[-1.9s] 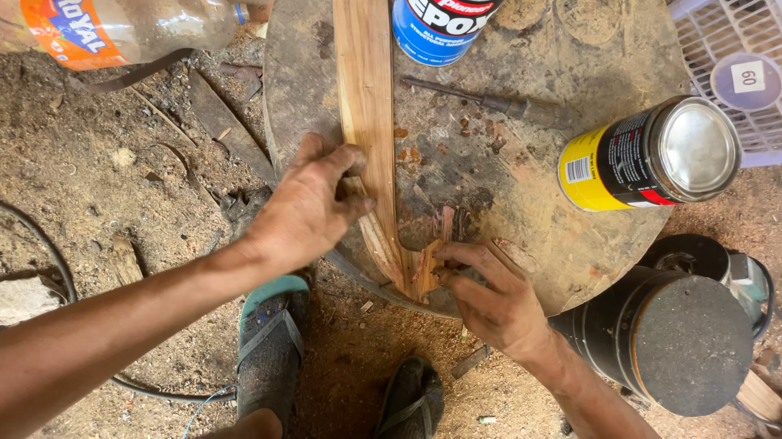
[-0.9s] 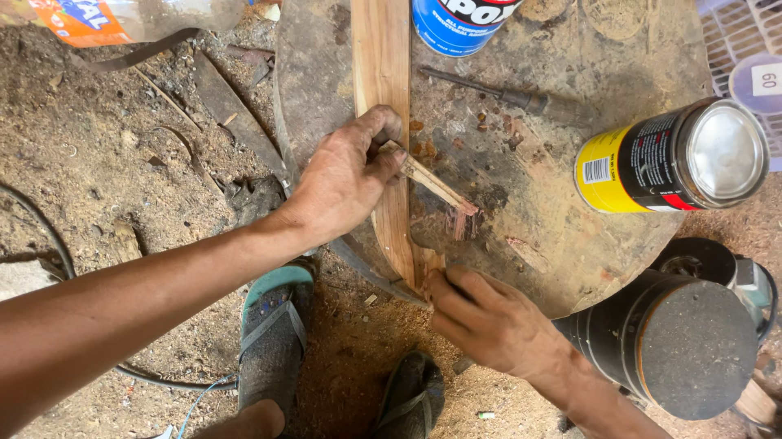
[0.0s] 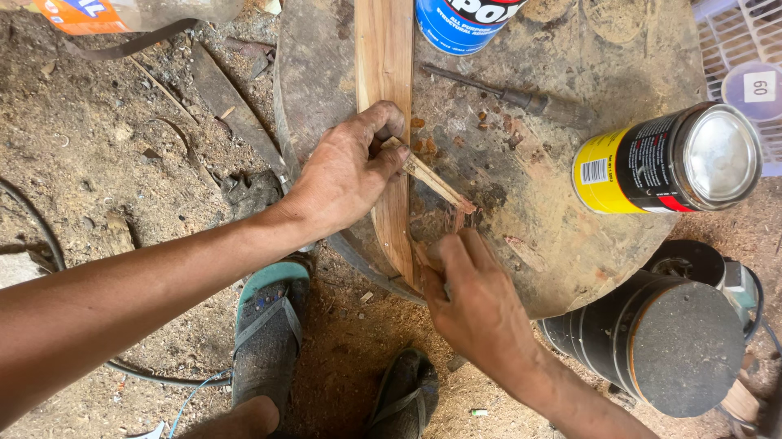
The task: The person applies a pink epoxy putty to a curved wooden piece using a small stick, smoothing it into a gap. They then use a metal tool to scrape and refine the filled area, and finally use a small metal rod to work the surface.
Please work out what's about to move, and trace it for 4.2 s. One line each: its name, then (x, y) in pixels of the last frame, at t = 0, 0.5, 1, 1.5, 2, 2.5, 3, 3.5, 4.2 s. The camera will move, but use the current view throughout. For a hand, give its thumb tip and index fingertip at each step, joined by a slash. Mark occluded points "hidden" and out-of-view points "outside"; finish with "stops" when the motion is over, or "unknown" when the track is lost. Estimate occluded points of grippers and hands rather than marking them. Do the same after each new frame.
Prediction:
long curved wooden piece: (385, 96) (385, 96) (385, 96) (385, 96) (385, 96) (376, 86) (311, 68) (326, 77) (321, 77)
thin wooden applicator stick: (426, 174) (423, 175) (451, 177) (479, 195) (542, 240) (487, 274) (397, 299) (364, 302) (377, 303)
small wooden chip: (429, 262) (434, 266) (496, 271) (475, 283) stops
left hand: (402, 153)/(407, 139) (397, 155)/(402, 144) (404, 167)/(412, 151) (428, 187)/(431, 171) (426, 239)/(434, 227) (386, 178)/(325, 102) (301, 203)/(307, 179) (303, 188)/(308, 164) (293, 184)/(298, 150)
right hand: (435, 274)/(439, 265) (453, 272)/(449, 267) (517, 282)/(516, 302) (505, 292)/(498, 298) (551, 272)/(531, 259) (507, 296)/(498, 264) (397, 311)/(390, 288) (366, 314)/(355, 298) (374, 315)/(378, 309)

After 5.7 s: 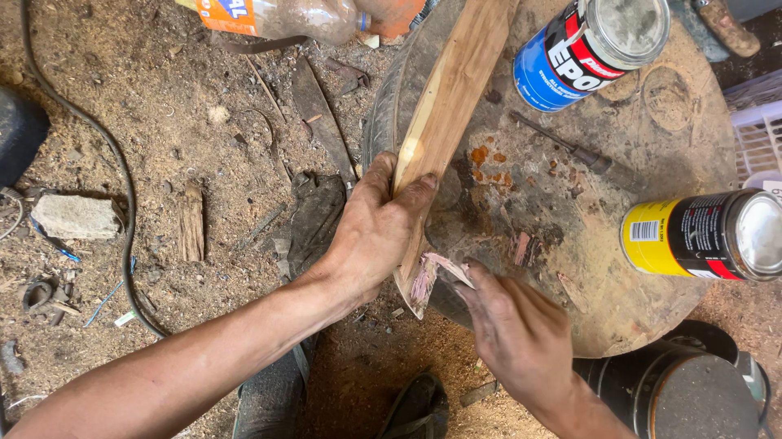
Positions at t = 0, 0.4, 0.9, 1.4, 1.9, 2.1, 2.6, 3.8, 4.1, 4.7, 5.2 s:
long curved wooden piece: (441, 112) (439, 111) (446, 125) (449, 131) (447, 124) (450, 121) (448, 121) (445, 119) (448, 118) stops
thin wooden applicator stick: (467, 278) (463, 310) (586, 254) (545, 265) (489, 286) (472, 278) (471, 288) (479, 279) (474, 284) (475, 302) (483, 296)
left hand: (429, 183)/(422, 163) (429, 182)/(426, 172) (423, 199)/(418, 205) (428, 202)/(420, 205) (441, 202)/(430, 198) (437, 199)/(431, 197) (436, 203)/(432, 196) (435, 195)/(430, 183) (434, 196)/(434, 193) (436, 191)/(437, 192) (438, 189)/(437, 191)
right hand: (460, 291)/(476, 270) (470, 322)/(464, 317) (585, 254)/(585, 241) (568, 272)/(543, 263) (482, 300)/(484, 282) (478, 294)/(465, 271) (480, 297)/(459, 284) (490, 298)/(476, 289) (473, 300)/(460, 291) (472, 312)/(463, 307) (469, 300)/(467, 304)

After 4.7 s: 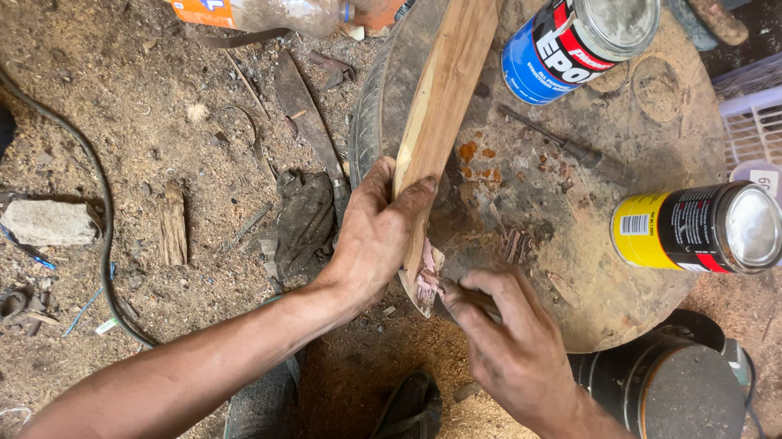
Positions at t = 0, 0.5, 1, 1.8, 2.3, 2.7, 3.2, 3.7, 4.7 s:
thin wooden applicator stick: (467, 299) (475, 292) (484, 271) (485, 271) (490, 309) (489, 283) (485, 265) (488, 284) (477, 311)
left hand: (426, 186)/(427, 186) (428, 184)/(427, 185) (433, 185)/(429, 175) (439, 184)/(429, 170) (438, 179)/(430, 166) (436, 181)/(428, 174) (433, 182)/(421, 165) (434, 183)/(429, 181) (433, 180)/(422, 166)
right hand: (464, 309)/(455, 304) (461, 297)/(459, 300) (479, 285)/(475, 273) (470, 275)/(476, 279) (483, 313)/(481, 303) (487, 290)/(481, 283) (504, 290)/(473, 271) (483, 296)/(477, 290) (475, 318)/(471, 305)

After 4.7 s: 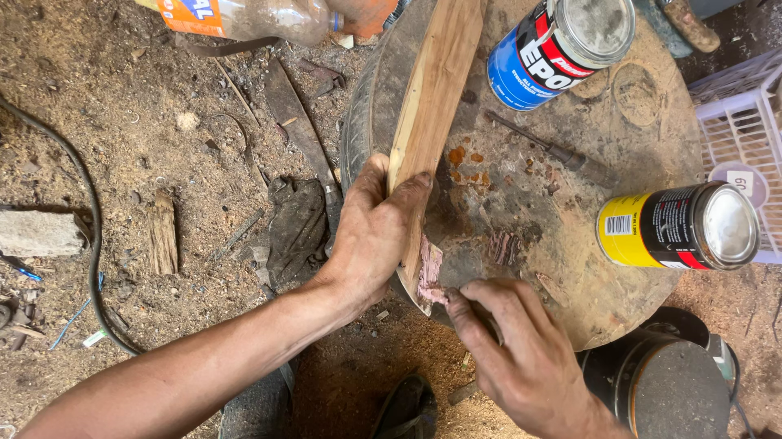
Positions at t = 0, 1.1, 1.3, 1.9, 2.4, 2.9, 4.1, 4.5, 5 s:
long curved wooden piece: (428, 105) (433, 104) (436, 104) (434, 108) (439, 123) stops
thin wooden applicator stick: (468, 310) (470, 326) (502, 294) (495, 283) (512, 275) (501, 268) (495, 285) (476, 321) (472, 328)
left hand: (422, 180)/(411, 167) (437, 181)/(411, 159) (433, 192)/(421, 179) (434, 188)/(429, 178) (445, 207)/(434, 194) (441, 204)/(430, 192) (442, 203)/(434, 195) (443, 203)/(433, 193) (444, 198)/(437, 187)
right hand: (466, 317)/(462, 303) (466, 328)/(462, 311) (505, 301)/(506, 287) (488, 297)/(487, 279) (514, 283)/(505, 261) (503, 278)/(498, 262) (494, 298)/(493, 290) (477, 335)/(471, 322) (466, 332)/(464, 321)

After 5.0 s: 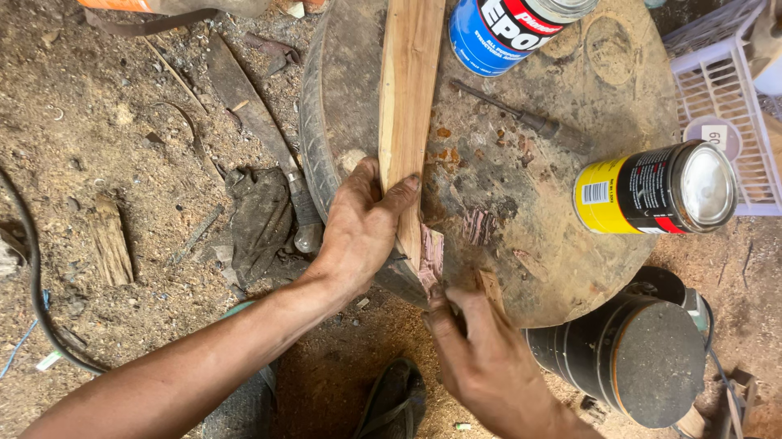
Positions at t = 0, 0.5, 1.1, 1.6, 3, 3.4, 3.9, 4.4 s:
thin wooden applicator stick: (452, 312) (484, 292) (465, 264) (455, 306) (461, 306) (474, 261) (542, 247) (528, 235)
left hand: (414, 180)/(407, 169) (413, 184)/(407, 175) (414, 183)/(411, 180) (416, 181)/(410, 175) (413, 188)/(408, 181) (412, 187)/(408, 177) (404, 186)/(398, 179) (399, 193)/(387, 186)
right hand: (446, 316)/(443, 306) (464, 307)/(484, 284) (470, 286)/(453, 265) (451, 336)/(442, 302) (466, 324)/(444, 294) (483, 291)/(454, 261) (543, 257)/(548, 242) (524, 238)/(526, 234)

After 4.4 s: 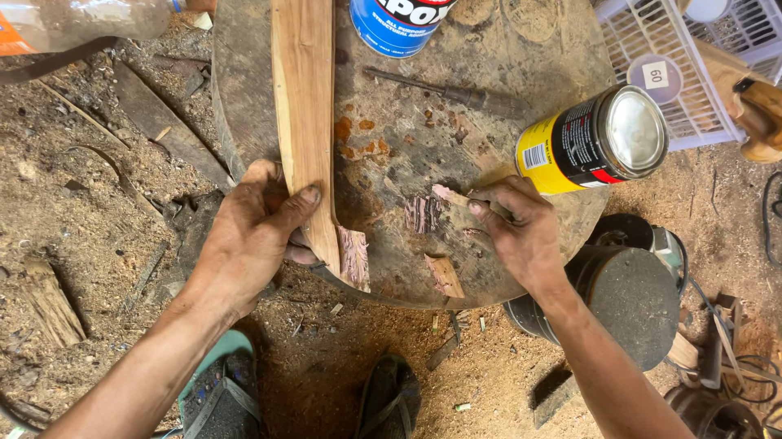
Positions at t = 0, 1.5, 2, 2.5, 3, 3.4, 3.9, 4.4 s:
thin wooden applicator stick: (473, 205) (410, 245) (405, 255) (400, 244) (405, 303) (431, 264) (484, 224) (487, 223)
left hand: (316, 193)/(308, 187) (310, 199)/(311, 192) (306, 200)/(309, 193) (303, 202)/(309, 196) (296, 193)/(306, 188) (293, 190)/(313, 187) (308, 198)/(317, 188) (310, 204)/(317, 175)
right hand: (469, 209)/(471, 203) (412, 253)/(406, 250) (413, 273)/(392, 259) (404, 257)/(393, 245) (432, 304)/(405, 293) (438, 274)/(430, 248) (489, 235)/(491, 218) (450, 309)/(442, 266)

